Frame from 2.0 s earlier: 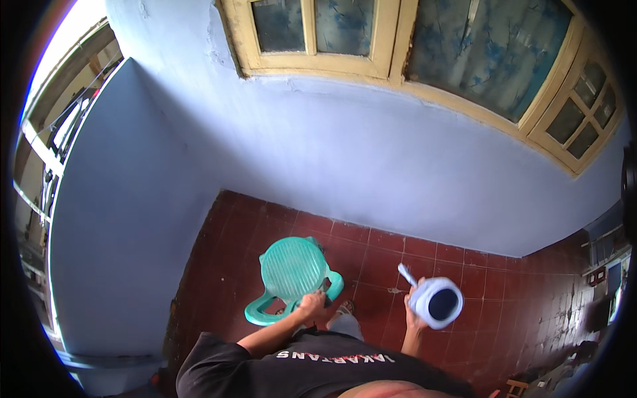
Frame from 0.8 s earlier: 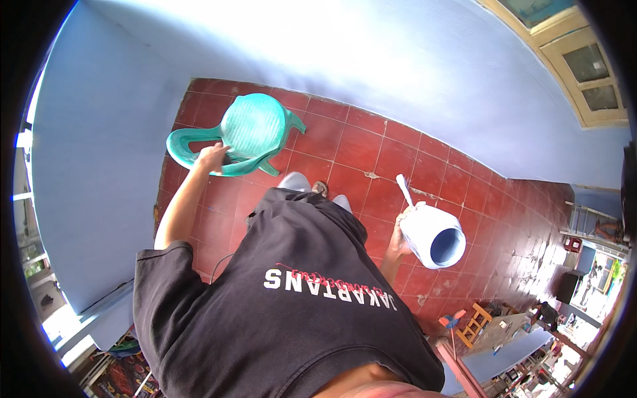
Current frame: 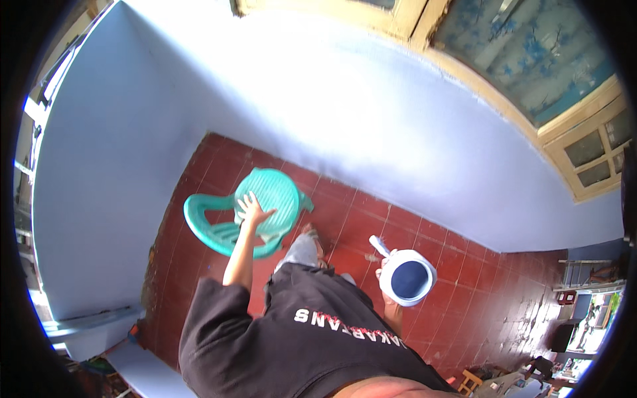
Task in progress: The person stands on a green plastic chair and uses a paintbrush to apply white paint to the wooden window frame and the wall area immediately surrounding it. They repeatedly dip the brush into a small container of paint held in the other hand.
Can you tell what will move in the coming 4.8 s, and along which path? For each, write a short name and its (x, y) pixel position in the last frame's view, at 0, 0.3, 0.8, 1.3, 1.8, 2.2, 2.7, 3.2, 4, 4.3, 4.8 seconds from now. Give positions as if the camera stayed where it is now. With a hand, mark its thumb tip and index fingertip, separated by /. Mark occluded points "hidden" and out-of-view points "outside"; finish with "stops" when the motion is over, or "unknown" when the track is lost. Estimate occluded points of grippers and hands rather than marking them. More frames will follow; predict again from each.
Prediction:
plastic paint jar: (407, 277) (341, 203) (246, 176) (186, 177) (169, 150) (149, 102) (139, 69) (125, 42) (150, 12) (171, 22) outside
paintbrush: (380, 247) (315, 177) (230, 140) (242, 76) (251, 10) outside outside outside outside (442, 141) outside
clear plastic scrap: hidden hidden hidden hidden hidden hidden hidden hidden outside (354, 18) hidden
left hand: (277, 214)/(251, 191) (334, 230)/(318, 174) (260, 197)/(239, 180) (213, 182)/(200, 180) (190, 151)/(180, 151) (163, 102)/(156, 102) (146, 63)/(140, 66) (133, 41)/(129, 42) (154, 19)/(151, 16) (166, 38)/(165, 27) outside
right hand: (415, 267)/(404, 253) (372, 200)/(350, 194) (272, 128)/(252, 144) (243, 92)/(250, 89) outside/(254, 1) outside outside outside outside (403, 74)/(410, 70) outside

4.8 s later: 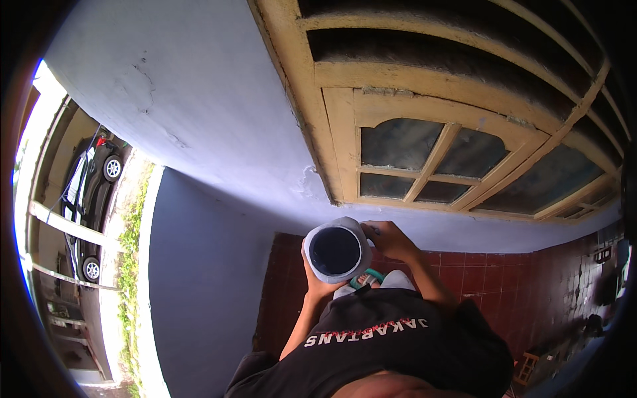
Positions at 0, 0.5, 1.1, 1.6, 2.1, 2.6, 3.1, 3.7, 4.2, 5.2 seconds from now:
plastic paint jar: (336, 250) (325, 234) (318, 262) (314, 253) (280, 251) (283, 244) (264, 224) (251, 230) (268, 238) (273, 241)
paintbrush: (373, 230) (383, 258) hidden hidden (437, 256) (455, 280) (384, 231) (310, 239) (303, 239) (308, 242)
left hand: (352, 278)/(315, 237) (328, 267)/(319, 246) (322, 257)/(330, 243) (310, 254)/(317, 239) (259, 256)/(275, 237) (261, 251)/(274, 237) (237, 235)/(250, 216) (224, 243)/(232, 219) (242, 251)/(249, 229) (252, 253)/(259, 234)
right hand: (361, 227)/(358, 233) (350, 218)/(344, 221) (325, 225)/(323, 223) (336, 215)/(329, 214) (419, 236)/(422, 234) (458, 274)/(458, 279) (404, 241)/(399, 240) (337, 245)/(333, 234) (319, 238)/(316, 235) (330, 236)/(335, 244)

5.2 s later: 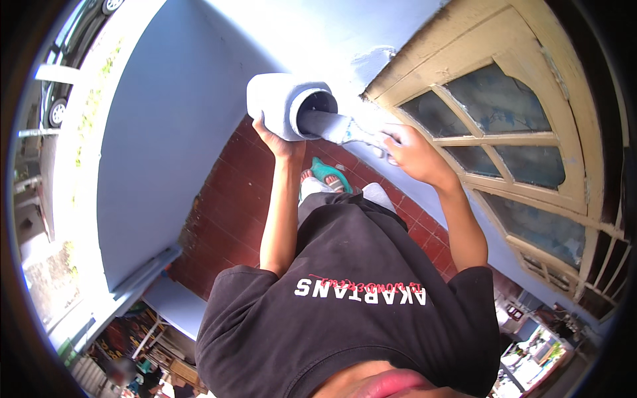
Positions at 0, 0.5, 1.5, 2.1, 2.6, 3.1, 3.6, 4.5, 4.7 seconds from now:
plastic paint jar: (291, 106) (306, 113) (316, 124) (318, 121) (315, 119) (317, 119) (332, 121) (324, 121) (328, 115)
paintbrush: (346, 130) (377, 134) (367, 138) (365, 137) (378, 137) (391, 148) (385, 146) (399, 155) (373, 145)
left hand: (257, 112)/(274, 90) (271, 117)/(290, 102) (282, 125)/(300, 113) (285, 120)/(305, 108) (282, 118)/(304, 108) (285, 116)/(307, 107) (297, 114)/(320, 104) stops
right hand: (379, 138)/(377, 150) (404, 148)/(402, 139) (394, 151)/(388, 143) (391, 156)/(386, 141) (402, 156)/(397, 140) (414, 163)/(409, 148) (413, 157)/(406, 156) (418, 174)/(417, 163) (395, 167)/(396, 150)

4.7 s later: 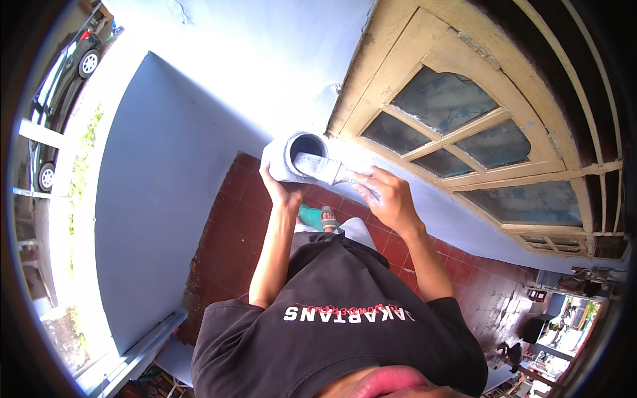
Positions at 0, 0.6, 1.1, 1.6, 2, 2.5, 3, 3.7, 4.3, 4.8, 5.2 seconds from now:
plastic paint jar: (296, 157) (301, 154) (291, 162) (286, 171) (286, 175) (283, 175) (283, 170) (282, 167) (285, 169) (289, 167) (291, 162)
paintbrush: (335, 173) (354, 163) (385, 135) outside hidden hidden hidden hidden hidden hidden hidden
left hand: (263, 160)/(287, 148) (268, 158)/(291, 143) (265, 166)/(285, 151) (261, 177)/(280, 163) (262, 182)/(281, 167) (259, 184)/(278, 167) (260, 178)/(278, 162) (258, 176)/(277, 161) (259, 178)/(279, 161) (265, 175)/(282, 158) (266, 168)/(288, 152)
right hand: (360, 188)/(357, 173) (382, 169)/(378, 169) (409, 155)/(405, 153) outside unknown

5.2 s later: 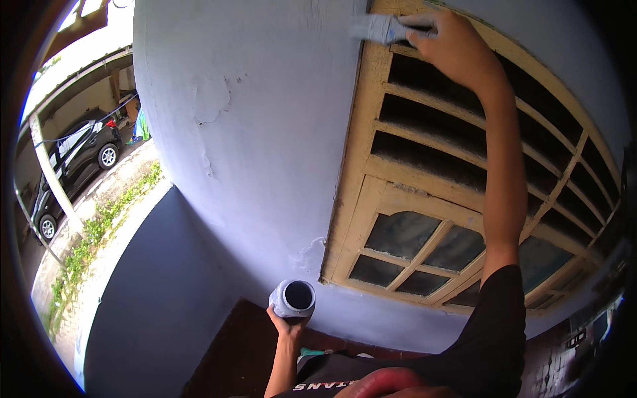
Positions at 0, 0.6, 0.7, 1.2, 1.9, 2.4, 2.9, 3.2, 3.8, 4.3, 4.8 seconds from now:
plastic paint jar: (293, 299) (294, 303) (294, 303) (285, 305) (290, 308) (287, 310) (286, 312) (274, 315) (277, 315) (280, 315) (283, 310)
paintbrush: (386, 29) (381, 43) (395, 19) (353, 43) hidden hidden (356, 4) (370, 4) (394, 6) (418, 9) (412, 8)
left hand: (272, 303)/(290, 292) (273, 306)/(291, 297) (273, 306)/(291, 297) (264, 309)/(283, 298) (268, 311)/(286, 301) (264, 314)/(282, 304) (257, 318)/(274, 305) (253, 321)/(270, 309) unknown
right hand: (414, 36)/(411, 21) (404, 48)/(401, 32) (414, 25)/(412, 11) (378, 43)/(375, 30) outside outside outside outside outside (435, 18)/(434, 3) (426, 16)/(425, 7)

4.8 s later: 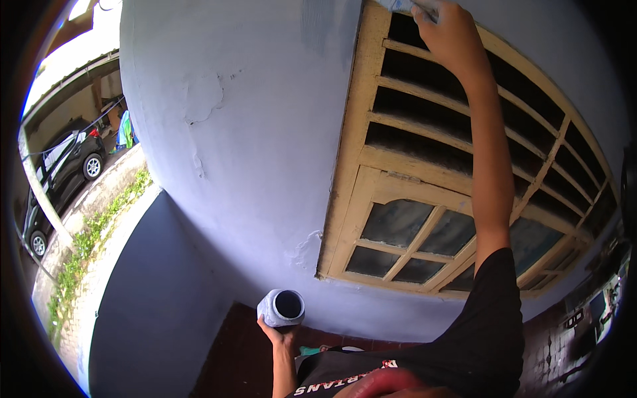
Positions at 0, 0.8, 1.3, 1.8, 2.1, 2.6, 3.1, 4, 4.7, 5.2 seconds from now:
paintbrush: (402, 5) (380, 55) (372, 74) (366, 118) (371, 84) (366, 92) (364, 93) (407, 92) (372, 109) (365, 123)
right hand: (415, 12)/(413, 4) (399, 66)/(396, 54) (398, 76)/(392, 63) (385, 126)/(379, 112) (391, 91)/(384, 77) (380, 110)/(378, 94) (380, 116)/(378, 101) (397, 82)/(397, 65) (387, 120)/(380, 106) (380, 144)/(373, 126)

